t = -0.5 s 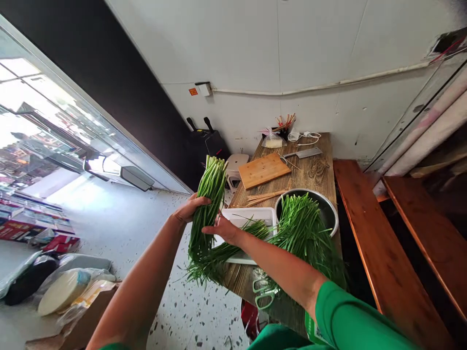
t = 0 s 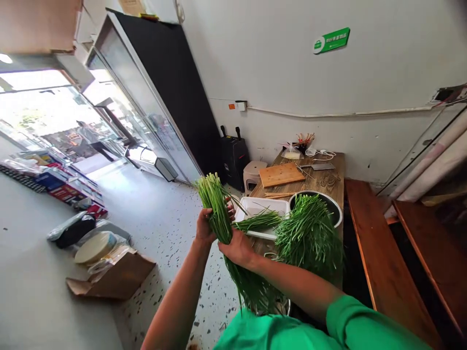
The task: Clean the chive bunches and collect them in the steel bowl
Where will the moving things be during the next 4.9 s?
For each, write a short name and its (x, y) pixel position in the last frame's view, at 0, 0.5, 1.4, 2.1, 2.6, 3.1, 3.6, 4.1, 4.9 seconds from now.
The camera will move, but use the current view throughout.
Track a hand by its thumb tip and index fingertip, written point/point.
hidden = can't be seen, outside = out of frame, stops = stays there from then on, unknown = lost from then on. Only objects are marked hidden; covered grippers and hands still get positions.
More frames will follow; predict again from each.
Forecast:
bunch of green chives: (230, 245) (196, 308) (206, 332) outside outside outside outside (230, 347) outside
left hand: (213, 208)/(230, 199) (193, 278)/(205, 259) (198, 293)/(227, 285) (221, 327)/(225, 318) outside (232, 328)/(233, 313) (228, 343)/(246, 333) outside (227, 347)/(246, 343)
right hand: (221, 243)/(222, 237) (180, 314)/(187, 305) (222, 266)/(229, 273) (234, 269)/(238, 275) (248, 279)/(252, 288) (224, 307)/(228, 296) (239, 306)/(240, 292) (261, 312)/(245, 280) (245, 272)/(243, 269)

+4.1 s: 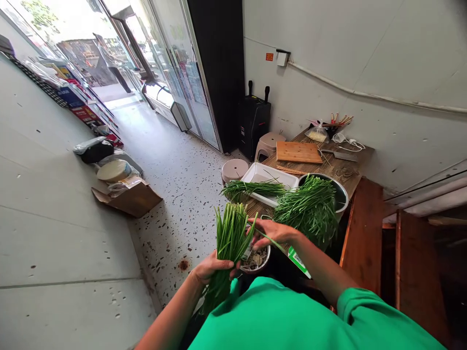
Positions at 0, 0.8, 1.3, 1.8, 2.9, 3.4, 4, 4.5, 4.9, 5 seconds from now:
bunch of green chives: (225, 261) (220, 265) (219, 265) (210, 273) (214, 275) (215, 276) (212, 275) (204, 275) (199, 278) (200, 278)
left hand: (233, 266)/(238, 267) (225, 259)/(238, 262) (229, 260)/(238, 265) (222, 269)/(228, 274) (227, 269)/(232, 270) (228, 271)/(232, 273) (223, 272)/(227, 274) (221, 269)/(223, 268) (216, 274)/(216, 273) (216, 274)/(216, 273)
right hand: (257, 245)/(246, 222) (252, 213)/(248, 212) (247, 205)/(250, 210) (251, 195)/(251, 200) (247, 226)/(247, 225) (261, 221)/(257, 223) (259, 213)/(262, 215) (250, 233)/(247, 232) (253, 224)/(252, 226) (250, 232)/(249, 231)

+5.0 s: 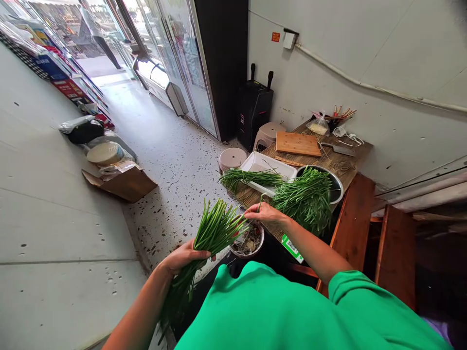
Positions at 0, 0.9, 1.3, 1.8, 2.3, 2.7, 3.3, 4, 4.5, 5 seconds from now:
bunch of green chives: (196, 260) (200, 255) (197, 256) (192, 262) (187, 264) (191, 261) (199, 257) (197, 261) (197, 260) (194, 259)
left hand: (212, 256)/(212, 256) (218, 256)/(218, 251) (214, 258)/(216, 251) (204, 269)/(207, 259) (197, 264)/(203, 261) (191, 260)/(199, 269) (199, 255)/(201, 268) (196, 258)/(201, 272) (200, 255)/(204, 267) (195, 256)/(199, 265)
right hand: (247, 218)/(246, 217) (246, 212)/(246, 213) (241, 223)/(242, 221) (242, 206)/(244, 212) (246, 198)/(248, 209) (231, 209)/(229, 211) (239, 219)/(236, 220) (253, 200)/(256, 203) (242, 212)/(236, 203) (248, 221)/(250, 225)

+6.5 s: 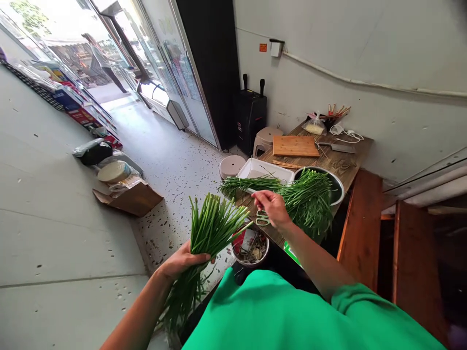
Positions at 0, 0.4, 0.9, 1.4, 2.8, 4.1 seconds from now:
bunch of green chives: (197, 258) (195, 261) (189, 265) (194, 266) (199, 268) (197, 270)
left hand: (211, 257)/(210, 259) (211, 261)/(206, 259) (206, 264)/(201, 261) (210, 264)/(206, 268) (215, 267)/(210, 264) (214, 269)/(209, 266)
right hand: (253, 197)/(249, 202) (250, 208)/(254, 211) (234, 223)/(245, 229) (244, 201)/(247, 204) (233, 226)/(234, 221) (235, 208)/(237, 211)

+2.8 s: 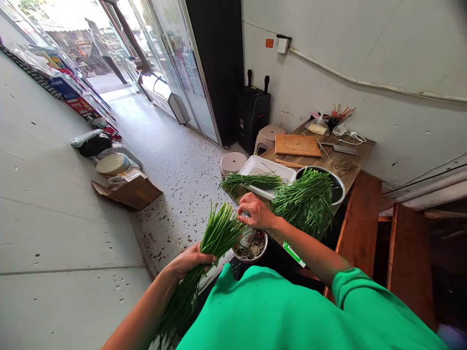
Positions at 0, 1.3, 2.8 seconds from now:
left hand: (217, 260)/(212, 257) (217, 262)/(212, 259) (213, 271)/(212, 268)
right hand: (236, 220)/(238, 216) (239, 203)/(241, 206) (246, 211)/(240, 211)

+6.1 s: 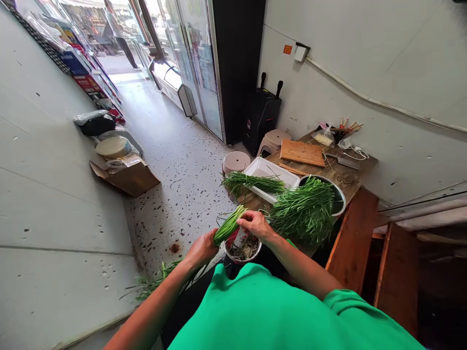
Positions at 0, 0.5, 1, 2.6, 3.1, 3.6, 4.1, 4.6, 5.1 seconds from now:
bunch of green chives: (204, 248) (194, 253) (198, 256) hidden (204, 257) (204, 256) (190, 246) (191, 247) (187, 245)
left hand: (214, 248)/(222, 238) (208, 247)/(215, 232) (209, 255)/(216, 246) unknown
right hand: (237, 221)/(239, 223) (234, 225)/(234, 223) (247, 203)/(248, 206) (237, 224)/(237, 229) (237, 224)/(235, 228) (250, 208)/(247, 213) (245, 218)/(245, 213) (252, 208)/(257, 211) (238, 224)/(243, 223)

